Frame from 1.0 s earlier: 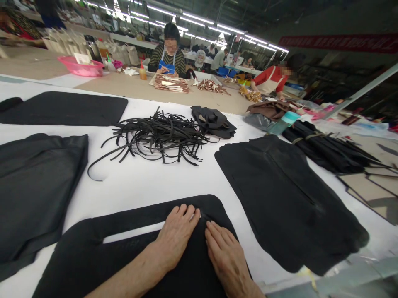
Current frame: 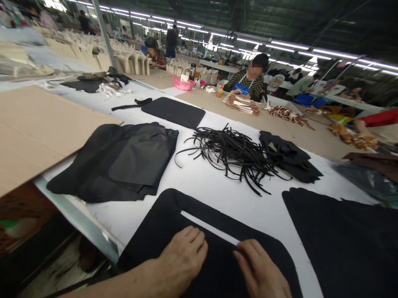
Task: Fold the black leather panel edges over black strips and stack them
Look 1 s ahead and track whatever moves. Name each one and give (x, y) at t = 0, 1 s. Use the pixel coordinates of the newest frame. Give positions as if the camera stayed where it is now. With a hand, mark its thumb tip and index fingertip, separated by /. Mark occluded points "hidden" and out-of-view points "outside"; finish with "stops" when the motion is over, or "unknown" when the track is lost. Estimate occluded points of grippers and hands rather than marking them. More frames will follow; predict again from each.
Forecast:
left hand: (201, 263)/(208, 245) (172, 242)/(185, 227)
right hand: (238, 256)/(235, 254) (185, 207)/(188, 210)

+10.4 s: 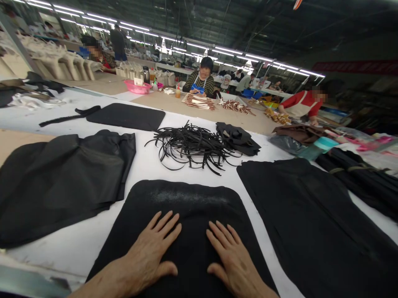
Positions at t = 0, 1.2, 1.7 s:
black leather panel: (185, 247) (186, 256) (178, 253)
left hand: (177, 274)/(186, 228) (140, 269)/(156, 249) (159, 206)/(164, 202)
right hand: (212, 263)/(207, 231) (228, 262)/(224, 250) (202, 213)/(203, 210)

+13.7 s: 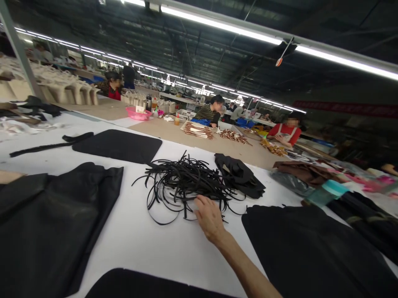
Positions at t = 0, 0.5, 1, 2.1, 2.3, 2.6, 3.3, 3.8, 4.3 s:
thin black strip: hidden (179, 216) (171, 248) outside outside outside outside outside outside
right hand: (197, 211)/(193, 202) (192, 210)/(194, 213) (208, 252)/(207, 261) outside outside outside outside outside outside

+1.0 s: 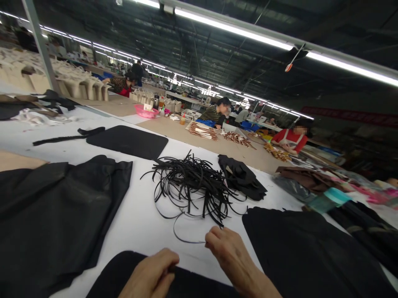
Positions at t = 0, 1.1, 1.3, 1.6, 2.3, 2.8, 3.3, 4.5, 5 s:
thin black strip: (178, 237) outside outside outside outside outside outside outside outside
left hand: (169, 269)/(182, 257) outside outside outside outside (142, 297)/outside (135, 296)/outside (132, 296)/outside (135, 297)/outside
right hand: (211, 243)/(210, 250) outside outside outside outside outside outside outside outside

